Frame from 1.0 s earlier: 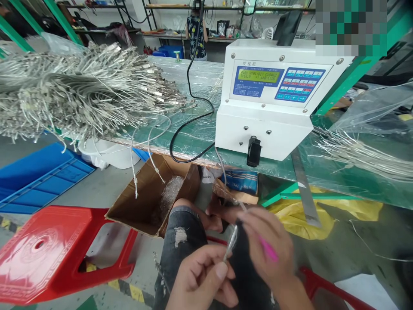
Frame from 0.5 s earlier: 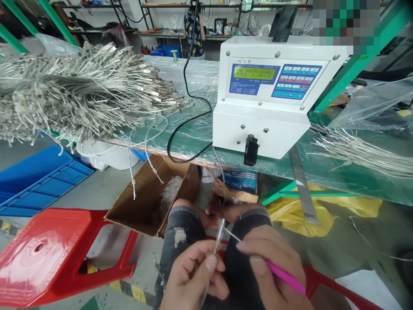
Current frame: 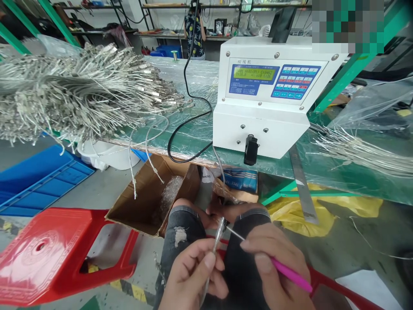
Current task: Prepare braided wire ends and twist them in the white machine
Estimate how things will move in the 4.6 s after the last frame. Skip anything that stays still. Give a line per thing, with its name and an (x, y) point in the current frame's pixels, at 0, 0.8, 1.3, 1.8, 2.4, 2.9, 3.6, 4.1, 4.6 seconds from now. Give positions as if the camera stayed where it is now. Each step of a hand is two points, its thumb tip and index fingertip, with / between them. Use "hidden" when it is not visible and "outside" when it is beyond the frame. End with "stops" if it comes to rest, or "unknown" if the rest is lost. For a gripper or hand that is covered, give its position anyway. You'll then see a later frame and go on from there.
pink-handled pick tool: (274, 263) (257, 275) (256, 272) (264, 253) (269, 257) (245, 239) (244, 239) (246, 239) (241, 232)
left hand: (219, 250)/(221, 246) (216, 242)/(219, 243) (217, 242)/(219, 243) (218, 242)/(221, 242) (217, 240)/(219, 242) (218, 244)/(214, 245) (215, 244)/(215, 246) (217, 248)/(216, 248) (216, 242)/(217, 246)
right hand: (259, 251)/(245, 251) (239, 264)/(227, 266) (241, 261)/(227, 262) (249, 240)/(237, 236) (256, 246)/(241, 244) (221, 237)/(218, 243) (221, 237)/(218, 242) (224, 239)/(224, 252) (221, 236)/(223, 246)

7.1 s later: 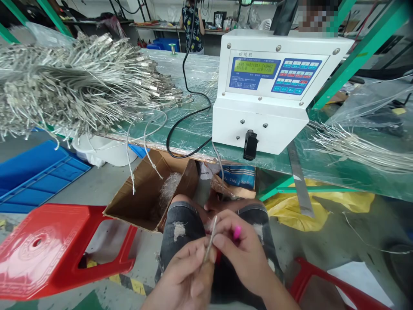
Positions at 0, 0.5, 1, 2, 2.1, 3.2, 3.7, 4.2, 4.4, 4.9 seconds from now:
silver braided cable: (210, 242) (204, 231) (210, 234) (218, 241) (214, 242) (220, 248) (215, 239) (213, 235) (215, 236) (214, 232)
pink-handled pick tool: (237, 232) (244, 230) (238, 234) (242, 242) (240, 247) (247, 245) (246, 238) (234, 260) (241, 249) (245, 241)
left hand: (205, 243)/(211, 258) (203, 231)/(209, 238) (207, 237)/(210, 242) (214, 248)/(213, 252) (211, 245)/(210, 250) (207, 250)/(222, 247) (212, 241)/(215, 243) (214, 237)/(214, 241) (211, 241)/(216, 238) (210, 235)/(216, 235)
right hand: (213, 235)/(213, 241) (226, 237)/(227, 210) (214, 231)/(215, 239) (216, 239)/(220, 252) (219, 239)/(219, 253) (219, 248)/(225, 255) (217, 236)/(217, 243) (223, 237)/(217, 239) (222, 236)/(220, 243) (221, 232)/(220, 231)

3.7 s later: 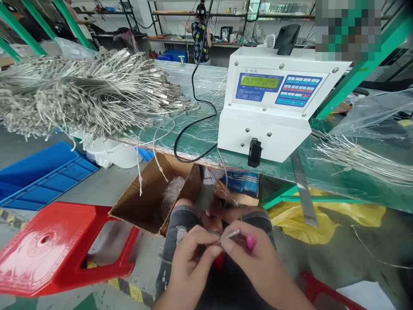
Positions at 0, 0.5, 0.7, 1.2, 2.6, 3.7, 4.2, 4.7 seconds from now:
silver braided cable: (220, 242) (218, 238) (220, 239) (219, 236) (219, 240) (214, 241) (209, 240) (216, 243)
pink-handled pick tool: (250, 243) (238, 263) (245, 253) (249, 245) (241, 256) (245, 265) (260, 260) (247, 262)
left hand: (217, 244)/(220, 245) (219, 240)/(218, 244) (215, 244)/(221, 241) (215, 238)/(220, 239) (219, 237)/(219, 246) (222, 238)/(219, 253) (219, 233)/(211, 249) (223, 240)/(220, 256)
right hand: (222, 239)/(221, 246) (227, 240)/(222, 241) (227, 239)/(225, 246) (226, 236)/(224, 235) (233, 239)/(230, 247) (232, 243)/(221, 240) (239, 239)/(236, 225) (232, 241)/(232, 251)

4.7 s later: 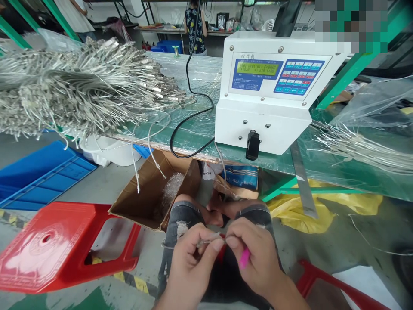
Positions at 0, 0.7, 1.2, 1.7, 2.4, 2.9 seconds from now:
silver braided cable: (214, 239) (209, 237) (218, 251) (211, 239) (217, 243) (214, 239)
pink-handled pick tool: (245, 257) (246, 284) (249, 237) (259, 253) (248, 250) (243, 270)
left hand: (221, 235)/(218, 250) (220, 231)/(213, 248) (213, 243)/(226, 246) (217, 231)/(210, 249) (224, 241)/(223, 253) (217, 231)/(209, 246)
right hand: (230, 236)/(230, 246) (233, 253)/(220, 249) (225, 232)/(226, 233) (239, 234)/(235, 224) (232, 231)/(236, 250) (225, 245)/(222, 241)

